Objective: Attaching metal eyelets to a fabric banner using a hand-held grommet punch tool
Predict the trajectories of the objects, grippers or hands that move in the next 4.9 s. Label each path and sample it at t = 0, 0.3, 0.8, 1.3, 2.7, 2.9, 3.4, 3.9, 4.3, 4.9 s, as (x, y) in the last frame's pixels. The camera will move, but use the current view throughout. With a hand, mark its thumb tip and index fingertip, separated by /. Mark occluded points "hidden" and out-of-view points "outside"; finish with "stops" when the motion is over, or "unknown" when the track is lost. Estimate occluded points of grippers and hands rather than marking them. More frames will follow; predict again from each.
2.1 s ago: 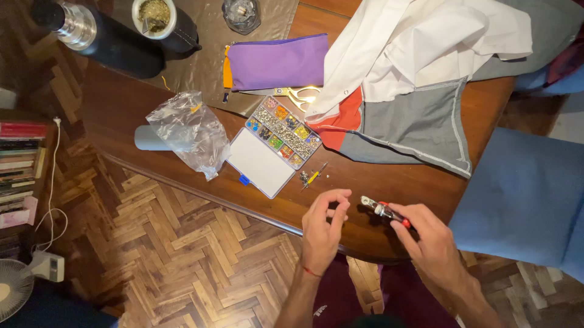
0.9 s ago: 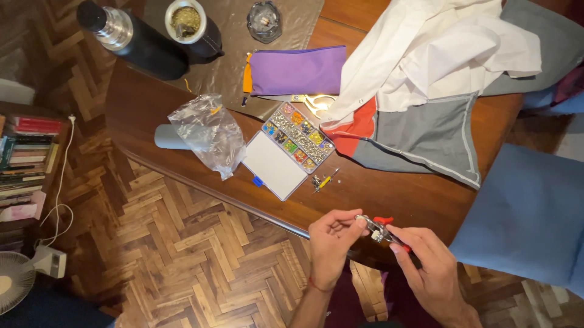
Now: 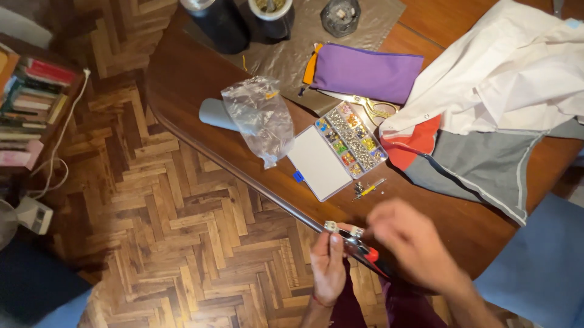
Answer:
red-handled grommet pliers: (359, 245) (340, 247) (332, 249) (338, 252) (415, 252) (440, 283) (401, 284) (404, 220) (443, 218) (573, 263)
thin metal eyelet ring: hidden hidden hidden hidden (371, 124) hidden hidden hidden hidden (576, 247)
left hand: (337, 236)/(352, 230) (320, 238)/(336, 235) (312, 240)/(328, 236) (319, 243)/(334, 240) (416, 265)/(403, 241) (435, 296)/(426, 273) (398, 296)/(389, 278) (412, 227)/(397, 216) (444, 226)/(436, 214) outside/(571, 265)
right hand: (377, 226)/(372, 229) (347, 126)/(342, 120) (342, 120)/(344, 120) (336, 116)/(338, 119) (373, 118)/(370, 117) (351, 110)/(348, 110) (342, 114)/(342, 113) (421, 199)/(413, 199) (459, 207)/(448, 204) (572, 250)/outside

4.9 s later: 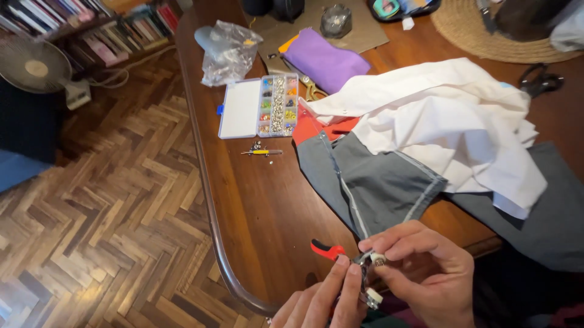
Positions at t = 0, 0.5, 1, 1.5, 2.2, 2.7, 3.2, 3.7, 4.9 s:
red-handled grommet pliers: (359, 269) (378, 311) (369, 295) (419, 300) (454, 197) (389, 289) (376, 280) stops
white, grey and red fabric: (424, 146) (424, 146) (424, 146) (424, 146) (426, 142) (419, 150) (416, 154) stops
thin metal eyelet ring: (378, 259) (398, 294) (383, 264) hidden hidden hidden hidden hidden hidden
left hand: (355, 296)/(354, 268) outside/(378, 315) (378, 313)/(372, 291) (330, 213)/(348, 204) (330, 203)/(330, 203) (349, 224)/(355, 221) (367, 222)/(365, 220) (366, 226)/(367, 225) (363, 275)/(329, 264)
right hand: (375, 267)/(390, 261) (392, 303)/(397, 284) (366, 310)/(366, 258) (423, 327)/(389, 266) (439, 240)/(434, 179) (381, 302)/(370, 278) (367, 290)/(357, 282) (358, 288)/(356, 287) (353, 289)/(356, 287)

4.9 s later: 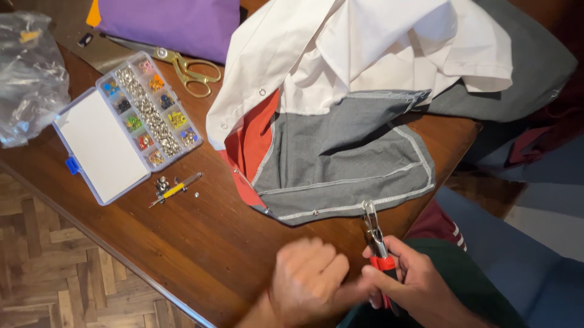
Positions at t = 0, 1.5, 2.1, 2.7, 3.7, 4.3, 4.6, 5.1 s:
red-handled grommet pliers: (378, 246) (395, 231) (392, 234) (394, 237) (411, 268) (399, 268) (395, 271) (402, 270)
white, grey and red fabric: (358, 96) (365, 89) (362, 90) (360, 92) (364, 101) (374, 95) (370, 98) (370, 99)
left hand: (379, 280)/(334, 282) (430, 283)/(399, 301) (431, 289)/(406, 296) (447, 291)/(404, 305) (407, 300)/(383, 290) (387, 267)/(386, 253) (386, 273)/(386, 261) (396, 281)/(397, 267)
right hand: (364, 270)/(363, 262) (367, 248)/(393, 257) (366, 249)/(390, 257) (377, 256)/(388, 261) (408, 288)/(381, 269) (391, 291)/(396, 269) (391, 284)/(403, 272) (384, 271)/(397, 277)

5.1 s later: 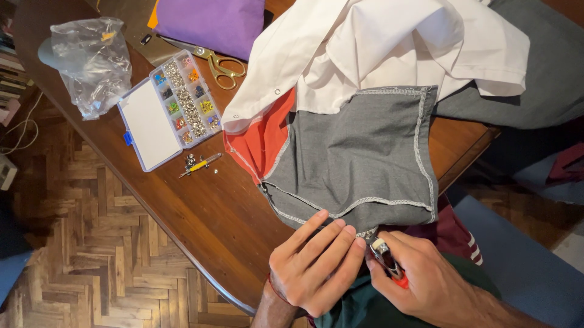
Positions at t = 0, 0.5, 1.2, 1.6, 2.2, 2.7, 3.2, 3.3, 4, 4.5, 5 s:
red-handled grommet pliers: (388, 260) (387, 258) (387, 257) (383, 264) (383, 267) (377, 260) (370, 250) (368, 249) (378, 259) (419, 208) (355, 145)
thin metal eyelet ring: hidden hidden hidden hidden hidden hidden hidden hidden (346, 220) (341, 215) (342, 207)
left hand: (355, 253)/(361, 243) (350, 235)/(359, 225) (359, 231)/(355, 224) (353, 230)/(346, 237) (341, 233)/(341, 230) (324, 228)/(325, 222) (245, 243)/(254, 236) (245, 246)/(254, 236) (340, 216)/(347, 215) (333, 211)/(333, 195) (333, 204)/(325, 192)
right hand: (370, 258)/(383, 266) (379, 279)/(369, 273) (363, 273)/(358, 260) (357, 288)/(381, 267) (357, 291)/(378, 270) (378, 261)/(354, 274) (376, 242)/(350, 268) (372, 244)/(349, 268) (370, 271)/(361, 276) (396, 225)/(392, 192) (344, 213)/(344, 205)

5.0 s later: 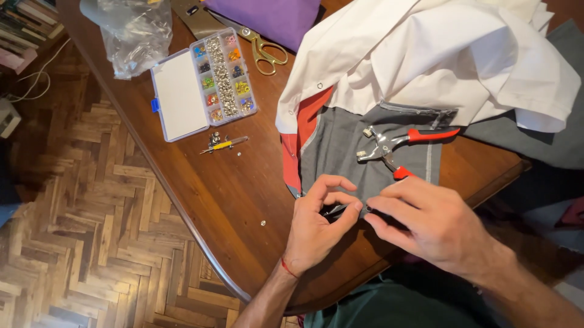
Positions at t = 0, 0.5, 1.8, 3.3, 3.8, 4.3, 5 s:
white, grey and red fabric: (411, 108) (408, 106) (407, 99) (418, 72) (419, 72) (418, 73) (411, 77)
thin metal eyelet ring: (367, 209) (375, 227) hidden (374, 177) (377, 178) (378, 176) hidden
left hand: (357, 204)/(351, 191) (374, 233)/(379, 220) (355, 197)/(346, 186) (362, 180)/(358, 155) (367, 178)/(360, 157) (354, 175)/(346, 153) (373, 212)/(374, 194)
right hand: (370, 214)/(371, 207) (384, 233)/(381, 228) (369, 210)/(367, 206) (374, 181)/(377, 177) (373, 183)/(386, 180) (381, 179)/(383, 176) (392, 187)/(389, 185)

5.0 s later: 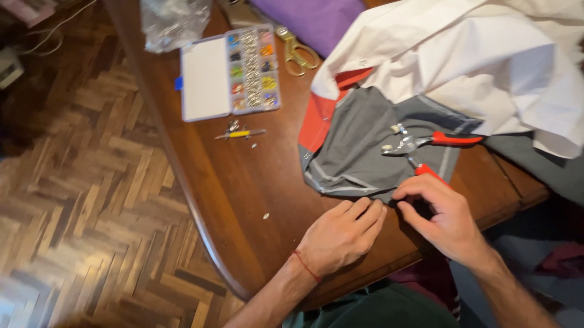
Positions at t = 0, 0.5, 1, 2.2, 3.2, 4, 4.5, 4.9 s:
red-handled grommet pliers: (415, 147) (415, 147) (415, 147) (415, 147) (419, 162) (396, 221) (349, 267) (343, 274)
white, grey and red fabric: (436, 103) (423, 101) (415, 103) stops
small silver eyelet piece: (266, 216) (266, 216) (266, 216) hidden hidden hidden (274, 286) (286, 286)
left hand: (381, 222)/(384, 206) (357, 217)/(363, 216) (319, 201)/(322, 205) (265, 218)/(264, 218) (266, 227)/(263, 224) (267, 247)/(262, 247) (284, 285)/(253, 284) (292, 286)/(274, 288)
right hand: (400, 202)/(398, 200) (402, 203)/(401, 204) (403, 204)/(402, 204) (405, 204)/(404, 202) (435, 163)/(431, 152) (395, 232)/(392, 214) (349, 277)/(341, 259) (348, 282)/(342, 264)

